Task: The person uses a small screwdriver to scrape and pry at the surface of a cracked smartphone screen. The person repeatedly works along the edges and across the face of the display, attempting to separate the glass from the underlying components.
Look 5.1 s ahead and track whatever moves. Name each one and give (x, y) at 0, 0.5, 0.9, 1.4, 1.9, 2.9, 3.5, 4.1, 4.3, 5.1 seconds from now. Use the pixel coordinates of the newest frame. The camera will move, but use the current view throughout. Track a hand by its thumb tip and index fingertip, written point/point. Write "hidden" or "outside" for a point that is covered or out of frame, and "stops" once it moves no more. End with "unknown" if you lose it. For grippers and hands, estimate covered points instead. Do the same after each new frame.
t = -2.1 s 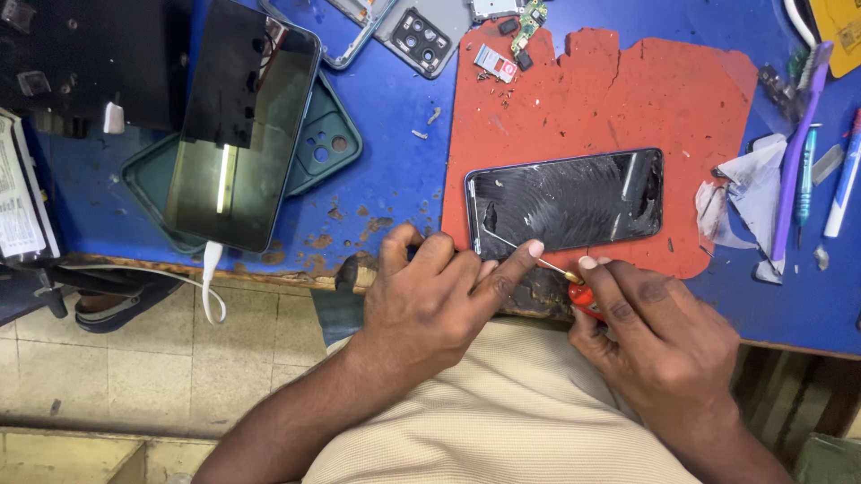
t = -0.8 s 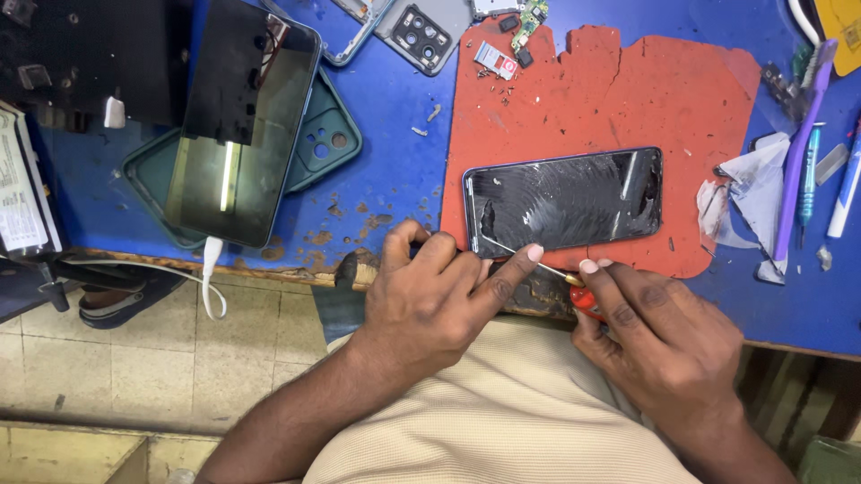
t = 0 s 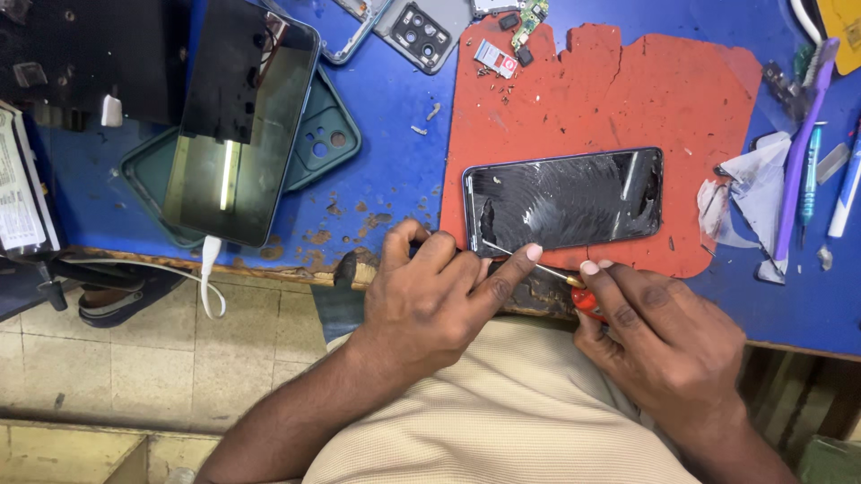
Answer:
red-handled screwdriver tool: (584, 297) (583, 300) (583, 302) (594, 299) (559, 362) (600, 290) (588, 283) (584, 286) stops
smartphone with cracked black screen: (564, 202) (564, 202) (564, 202) (564, 202) (564, 202) (563, 214) (578, 181) stops
left hand: (495, 279)/(535, 243) (495, 282)/(534, 245) (497, 284)/(534, 249) (493, 277)/(537, 255) (438, 403)/(437, 385) (492, 272)/(494, 161) (512, 276)/(536, 218) (508, 278)/(532, 227) (507, 276)/(533, 229) (491, 277)/(532, 234)
right hand: (587, 306)/(592, 265) (587, 308)/(594, 267) (586, 307)/(589, 268) (596, 309)/(608, 267) (567, 389)/(554, 350) (599, 303)/(614, 260) (586, 297)/(605, 255) (584, 300)/(600, 259) (586, 298)/(601, 259) (592, 305)/(603, 260)

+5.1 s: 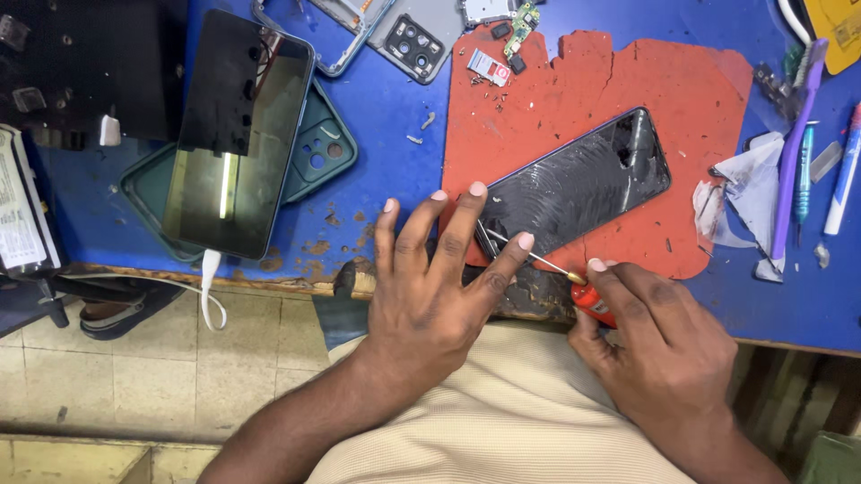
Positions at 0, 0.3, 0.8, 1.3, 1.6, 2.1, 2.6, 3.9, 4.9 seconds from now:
red-handled screwdriver tool: (585, 293) (588, 295) (588, 297) (591, 300) (593, 302) (596, 303) (596, 305) (612, 302) (570, 288)
left hand: (487, 280)/(526, 237) (481, 280)/(526, 240) (485, 281)/(525, 241) (490, 286)/(523, 248) (496, 290)/(527, 249) (496, 290)/(524, 255) (499, 293)/(522, 260) (403, 286)/(375, 290) (503, 284)/(515, 231)
right hand: (590, 307)/(598, 263) (591, 309)/(599, 267) (593, 308)/(601, 270) (594, 307)/(600, 270) (597, 310)/(604, 274) (598, 310)/(606, 276) (600, 310)/(607, 278) (610, 319)/(634, 276) (571, 303)/(585, 264)

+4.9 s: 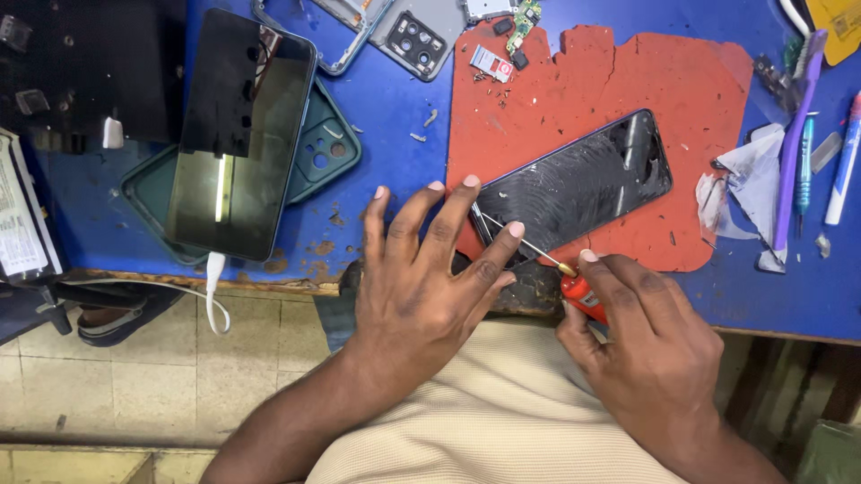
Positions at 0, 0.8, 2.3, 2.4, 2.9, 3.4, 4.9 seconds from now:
red-handled screwdriver tool: (574, 285) (638, 275) (635, 276) (633, 281) (648, 275) (664, 185) (657, 235)
smartphone with cracked black screen: (572, 188) (572, 188) (572, 188) (572, 188) (578, 196) (571, 217) (552, 229)
left hand: (506, 282)/(518, 229) (478, 217)/(471, 198) (504, 222)/(504, 207) (488, 212)/(492, 193) (533, 281)/(495, 177) (507, 263)/(501, 143) (582, 262)/(611, 175)
right hand: (575, 300)/(589, 261) (631, 296)/(664, 250) (630, 296)/(658, 252) (628, 297)/(656, 253) (644, 292)/(675, 247) (660, 217)/(684, 159) (651, 247)/(678, 204)

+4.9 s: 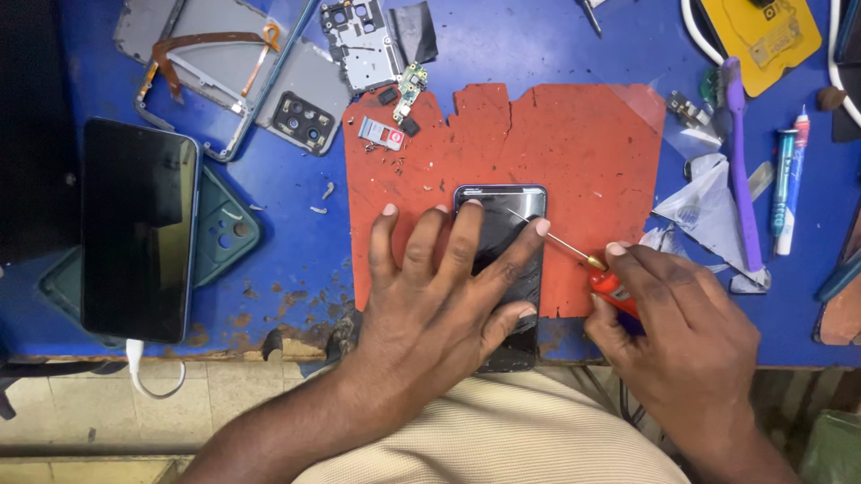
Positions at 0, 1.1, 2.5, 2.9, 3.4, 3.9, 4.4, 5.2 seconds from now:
red-handled screwdriver tool: (604, 278) (608, 283) (602, 286) (599, 313) (586, 352) (612, 279) (611, 276) (604, 279)
left hand: (528, 310)/(540, 228) (533, 316)/(539, 233) (520, 312)/(533, 245) (497, 316)/(491, 297) (428, 392)/(418, 374) (426, 292)/(430, 240) (487, 311)/(471, 224) (491, 315)/(471, 228)
right hand: (602, 289)/(620, 248) (605, 294)/(615, 251) (600, 296)/(608, 254) (608, 310)/(606, 282) (604, 340)/(596, 317) (611, 293)/(624, 248) (608, 288)/(618, 243) (603, 289)/(613, 249)

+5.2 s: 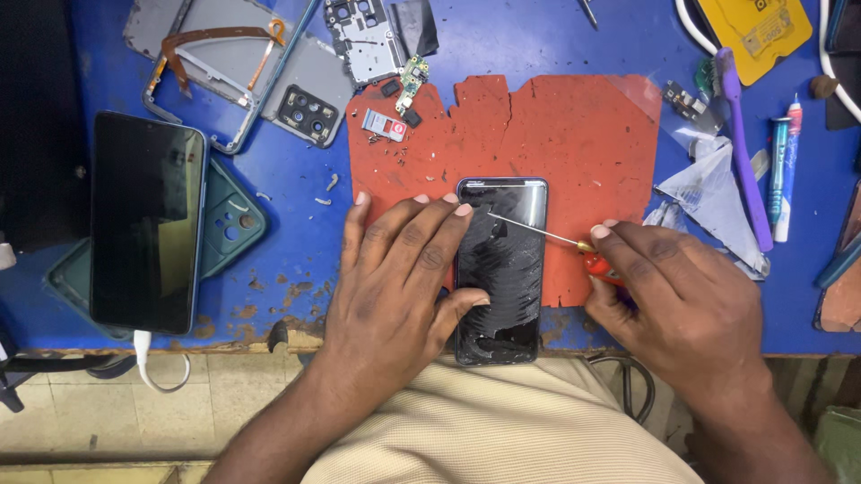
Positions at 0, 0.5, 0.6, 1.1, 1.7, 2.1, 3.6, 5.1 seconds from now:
red-handled screwdriver tool: (596, 262) (595, 266) (595, 268) (594, 271) (592, 278) (567, 321) (587, 263) (577, 272)
left hand: (485, 299)/(463, 214) (487, 299)/(462, 213) (487, 302)/(462, 213) (486, 300)/(461, 213) (486, 300)/(460, 216) (464, 316)/(480, 285) (499, 293)/(514, 220) (502, 300)/(512, 235)
right hand: (595, 273)/(603, 232) (594, 275)/(603, 237) (595, 277)/(601, 238) (591, 280)/(600, 242) (596, 286)/(597, 247) (580, 321)/(565, 291) (591, 276)/(591, 230) (578, 285)/(575, 244)

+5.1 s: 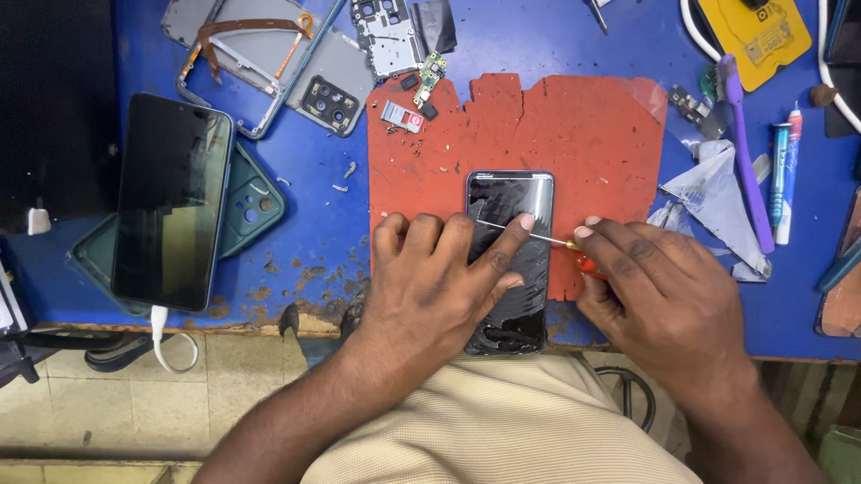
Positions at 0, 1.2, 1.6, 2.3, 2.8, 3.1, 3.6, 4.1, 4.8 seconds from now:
red-handled screwdriver tool: (587, 261) (584, 265) (582, 270) (558, 357) (626, 271) (601, 256) (594, 257) (588, 256) (582, 260)
left hand: (514, 286)/(527, 221) (511, 285)/(523, 227) (513, 286)/(522, 227) (443, 350)/(429, 338) (343, 277)/(350, 246) (384, 240)/(375, 206) (509, 284)/(526, 216) (512, 284)/(521, 215) (513, 286)/(519, 221)
right hand: (587, 275)/(586, 233) (584, 279)/(582, 237) (586, 282)/(580, 246) (576, 378)/(556, 332) (625, 295)/(636, 239) (601, 270)/(604, 223) (596, 274)/(599, 226) (589, 275)/(592, 224) (584, 275)/(583, 229)

